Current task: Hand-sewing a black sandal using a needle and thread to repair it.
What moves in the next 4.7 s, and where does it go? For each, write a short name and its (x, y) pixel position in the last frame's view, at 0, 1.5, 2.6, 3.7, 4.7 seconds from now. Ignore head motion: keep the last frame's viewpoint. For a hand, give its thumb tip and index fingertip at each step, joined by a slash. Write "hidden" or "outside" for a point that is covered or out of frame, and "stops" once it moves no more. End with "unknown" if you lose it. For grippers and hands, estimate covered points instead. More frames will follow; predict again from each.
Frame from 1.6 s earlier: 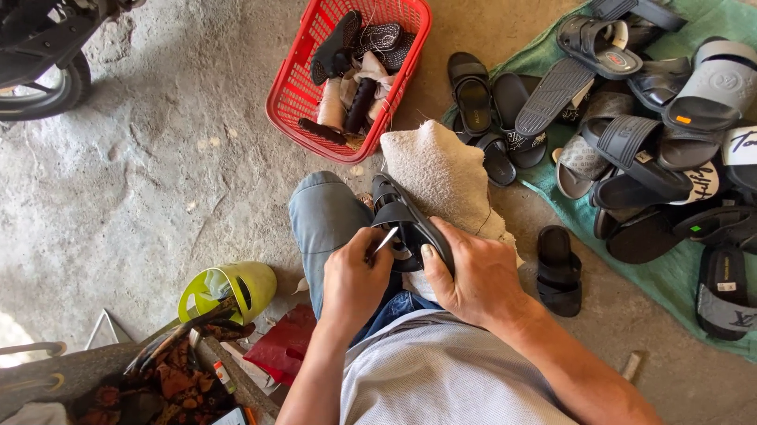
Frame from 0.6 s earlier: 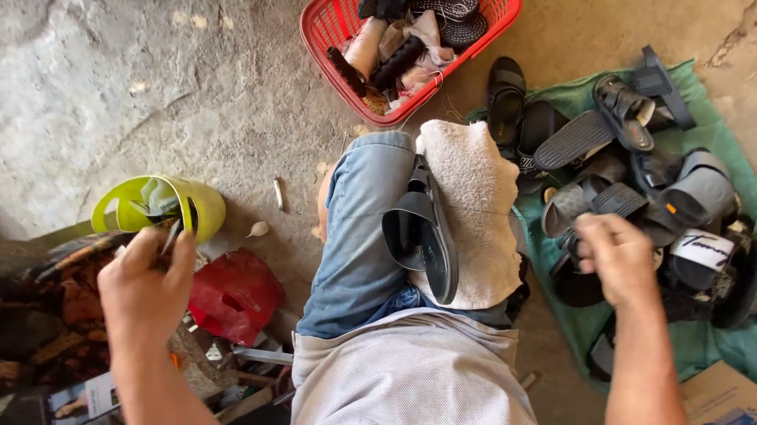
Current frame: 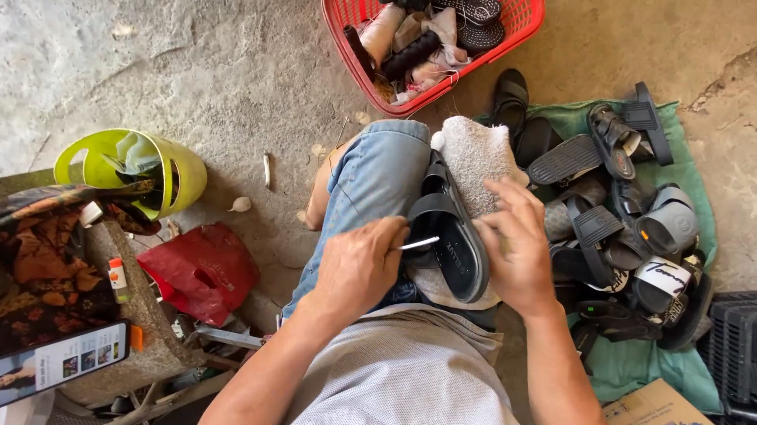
black two-strap sandal: (450, 231) (467, 223) (456, 231) (414, 245) (352, 225)
sewing awl needle: (414, 244) (485, 280) (467, 241) (428, 221) hidden
left hand: (406, 235)/(404, 236) (462, 272)/(482, 250) (457, 256)/(481, 228) (429, 234)/(447, 225) (398, 212)/(387, 220)
right hand: (481, 225)/(479, 234) (534, 256)/(514, 237) (543, 260)/(520, 243) (480, 283)/(504, 229) (560, 242)/(538, 239)

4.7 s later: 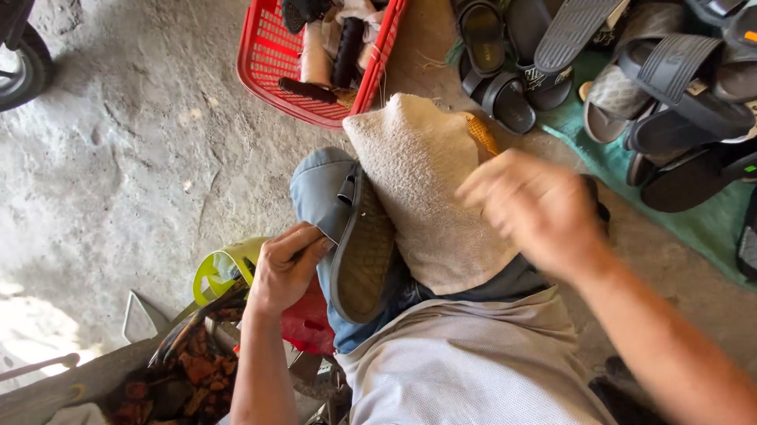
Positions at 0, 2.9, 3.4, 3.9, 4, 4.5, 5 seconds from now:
black two-strap sandal: (358, 246) (378, 193) (388, 205) (400, 221) (397, 229) (380, 231) (388, 223)
sewing awl needle: hidden hidden hidden (384, 237) (389, 245) (379, 263) (400, 231)
left hand: (329, 242)/(326, 253) (377, 203)/(362, 212) unknown
right hand: (483, 185)/(464, 193) (412, 207)/(384, 182) (379, 248)/(386, 219) (481, 204)/(471, 210) (490, 212)/(480, 223) (391, 279)/(398, 207) (397, 258)/(395, 240)

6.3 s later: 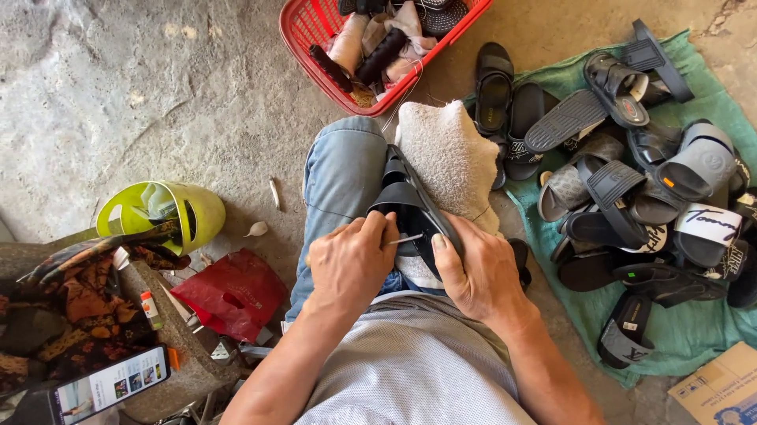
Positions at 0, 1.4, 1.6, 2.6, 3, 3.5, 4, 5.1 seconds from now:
black two-strap sandal: (414, 213) (430, 214) (428, 211) (432, 216) (431, 209) (433, 206) (444, 209) (445, 204)
sewing awl needle: (405, 240) (190, 219) (355, 249) (458, 288) (454, 280) (455, 275) (337, 204) (446, 214)
thin black thread: (396, 236) hidden hidden (341, 229) hidden hidden hidden hidden
left hand: (393, 219)/(376, 240) (206, 230)/(190, 201) (358, 235)/(338, 188) (431, 275)/(450, 231) (436, 261)/(453, 226) (440, 256)/(457, 223) (337, 233)/(340, 205) (429, 242)/(447, 212)
right hand: (434, 237)/(426, 217) (467, 232)/(471, 257) (467, 230)/(466, 254) (583, 228)/(539, 221) (489, 240)/(484, 245) (474, 240)/(470, 225) (499, 234)/(479, 226) (500, 231)/(479, 234)

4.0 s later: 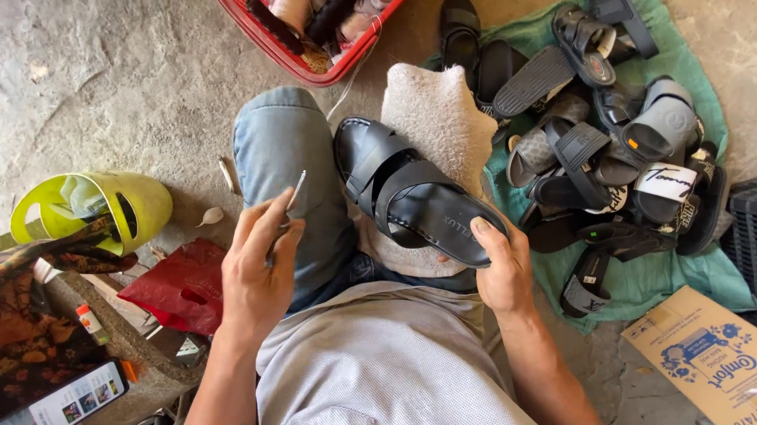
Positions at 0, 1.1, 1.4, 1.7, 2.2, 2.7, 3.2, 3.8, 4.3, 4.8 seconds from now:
black two-strap sandal: (416, 192) (418, 185) (419, 185) (425, 185) (420, 180) (398, 181) (364, 200) (324, 202) (341, 193) (364, 200)
sewing awl needle: (293, 197) (419, 200) (423, 197) (388, 211) (368, 200) hidden hidden (282, 197) hidden hidden
thin black thread: hidden hidden hidden (489, 188) (475, 188) (496, 176) (437, 155) (473, 150) (417, 173) (398, 196)
left hand: (296, 230)/(297, 198) (401, 232)/(419, 198) (402, 231)/(420, 199) (378, 227)/(400, 198) (368, 213)/(392, 192) (347, 203)/(355, 198) (313, 196)/(314, 198) (275, 202)/(284, 187) (304, 189)/(292, 202) (321, 208)/(323, 208)
right hand: (477, 219)/(454, 210) (476, 213)/(454, 216) (477, 216)/(454, 207) (458, 230)/(443, 221) (418, 252)/(435, 191) (442, 237)/(428, 195) (499, 153)/(517, 135) (395, 196)/(395, 188) (432, 161)/(453, 140) (453, 253)/(441, 253)

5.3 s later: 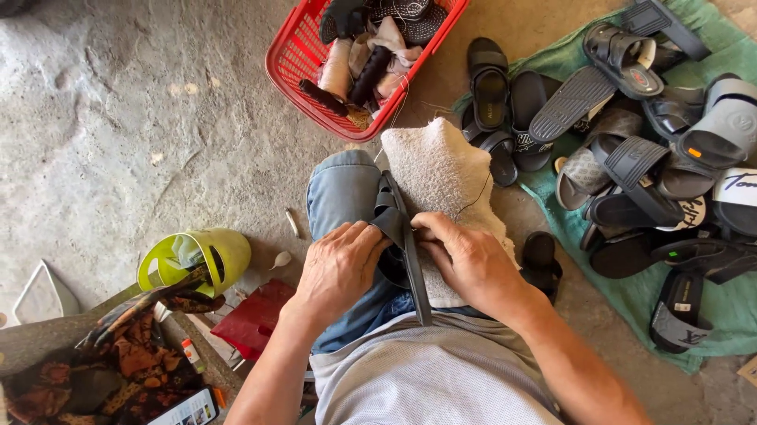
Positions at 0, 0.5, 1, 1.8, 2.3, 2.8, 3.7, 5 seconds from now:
black two-strap sandal: (400, 242) (392, 248) (394, 252) (402, 248) (411, 246) (416, 241) (427, 243) (436, 238)
sewing awl needle: hidden hidden (327, 279) (382, 278) (399, 313) (416, 272) (199, 297) (477, 314)
thin black thread: (473, 201) hidden hidden hidden (399, 268) (404, 274) (302, 266) (351, 270)
left hand: (386, 240)/(372, 253) (373, 259)/(338, 268) (345, 278)/(304, 299) (367, 266)/(373, 253) (403, 305)/(403, 307) (397, 256)/(390, 272) (216, 290)/(211, 294) (448, 300)/(455, 259)
right hand: (424, 247)/(407, 222) (431, 246)/(410, 242) (455, 271)/(450, 282) (410, 304)/(420, 234) (431, 302)/(453, 281) (442, 283)/(466, 300) (468, 278)/(490, 299) (674, 213)/(648, 257)

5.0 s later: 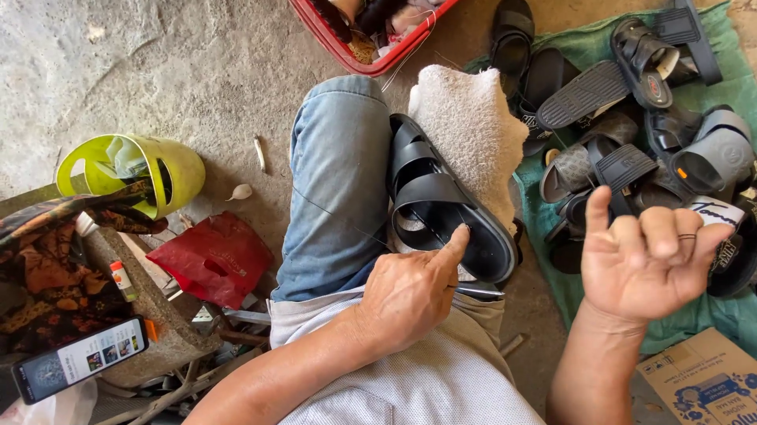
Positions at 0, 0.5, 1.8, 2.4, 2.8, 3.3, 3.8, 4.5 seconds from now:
black two-strap sandal: (447, 203) (445, 201) (456, 213) (457, 209) (457, 207) (442, 205) (435, 201) (379, 203)
sewing awl needle: (473, 290) (473, 284) (469, 238) (471, 223) (455, 221) (415, 211) hidden hidden
thin black thread: (343, 218) (359, 227) (549, 166) (549, 166) (549, 166) (549, 166) (549, 166) (468, 190)
left hand: (444, 270)/(464, 229) (449, 265)/(467, 226) (433, 274)/(457, 243) (441, 254)/(467, 224) (420, 248)/(449, 218) (410, 222)/(439, 202) (409, 213)/(435, 201) (349, 188)/(355, 190)
right hand: (715, 230)/(673, 267) (500, 285)/(492, 221) (514, 257)/(489, 250) (515, 255)/(490, 247) (486, 264)/(482, 239) (449, 259)/(471, 214) (429, 269)/(466, 211) (615, 187)/(632, 174)

